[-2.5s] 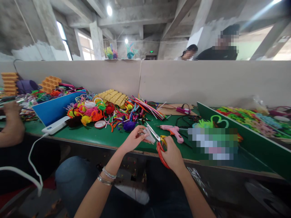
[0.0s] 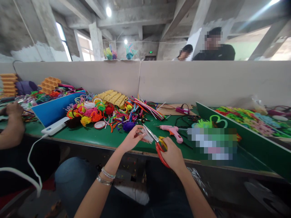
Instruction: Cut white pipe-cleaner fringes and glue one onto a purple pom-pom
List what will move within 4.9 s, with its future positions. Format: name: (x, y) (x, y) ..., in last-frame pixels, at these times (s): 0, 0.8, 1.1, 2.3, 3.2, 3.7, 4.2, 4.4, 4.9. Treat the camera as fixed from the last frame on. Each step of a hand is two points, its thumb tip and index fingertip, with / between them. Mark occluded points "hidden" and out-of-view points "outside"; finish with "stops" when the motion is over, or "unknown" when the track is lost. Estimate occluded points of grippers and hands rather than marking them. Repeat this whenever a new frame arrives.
scissors with red and yellow handles: (158, 141) (158, 141) (158, 141) (158, 141) (162, 140) (163, 138) (170, 136) stops
right hand: (158, 145)/(160, 143) (158, 145)/(159, 141) (158, 145)/(160, 142) (159, 145)/(160, 142) (161, 144)/(163, 140) (164, 142)/(167, 139) (169, 140)/(176, 135) stops

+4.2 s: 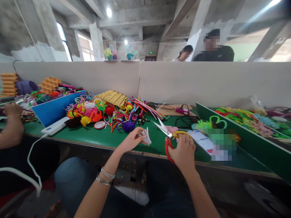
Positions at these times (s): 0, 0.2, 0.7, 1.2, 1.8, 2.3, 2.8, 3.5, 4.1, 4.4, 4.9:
scissors with red and yellow handles: (170, 136) (170, 136) (170, 137) (167, 138) (163, 140) stops
right hand: (169, 140)/(176, 135) (169, 140)/(177, 136) (170, 140)/(176, 137) (162, 141)/(171, 137) (158, 143)/(165, 140) (158, 144)/(163, 141) (158, 144)/(162, 141) (157, 144)/(162, 140) (158, 143)/(162, 142) (158, 144)/(164, 140) (158, 144)/(164, 140)

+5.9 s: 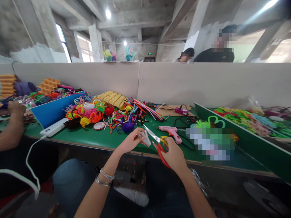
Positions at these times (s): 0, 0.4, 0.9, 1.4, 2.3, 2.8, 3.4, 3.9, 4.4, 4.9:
scissors with red and yellow handles: (159, 141) (160, 141) (164, 138) (171, 139) (162, 138) (159, 139) stops
white pipe-cleaner fringe piece: (145, 139) (145, 139) (140, 133) (138, 132) (146, 139) stops
left hand: (145, 137)/(145, 133) (146, 137)/(145, 133) (140, 132)/(140, 128) (139, 133)/(139, 129) (147, 138)/(145, 133) (145, 134)/(143, 131) stops
right hand: (157, 145)/(162, 141) (157, 144)/(162, 141) (164, 142)/(171, 137) (177, 143)/(179, 138) (157, 141)/(162, 138) (156, 142)/(160, 138) stops

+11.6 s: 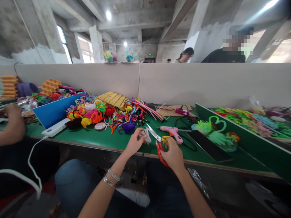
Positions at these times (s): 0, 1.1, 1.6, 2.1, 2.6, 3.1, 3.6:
scissors with red and yellow handles: (160, 140) (150, 134) stops
white pipe-cleaner fringe piece: (146, 137) (135, 129) (137, 131) (138, 132) (139, 133) stops
left hand: (147, 135)/(145, 131) (137, 128)/(136, 125) (138, 129)/(135, 125) (139, 130)/(136, 127) stops
right hand: (159, 144)/(162, 140) (148, 138)/(152, 133) (148, 138)/(153, 133) (149, 139)/(153, 135) stops

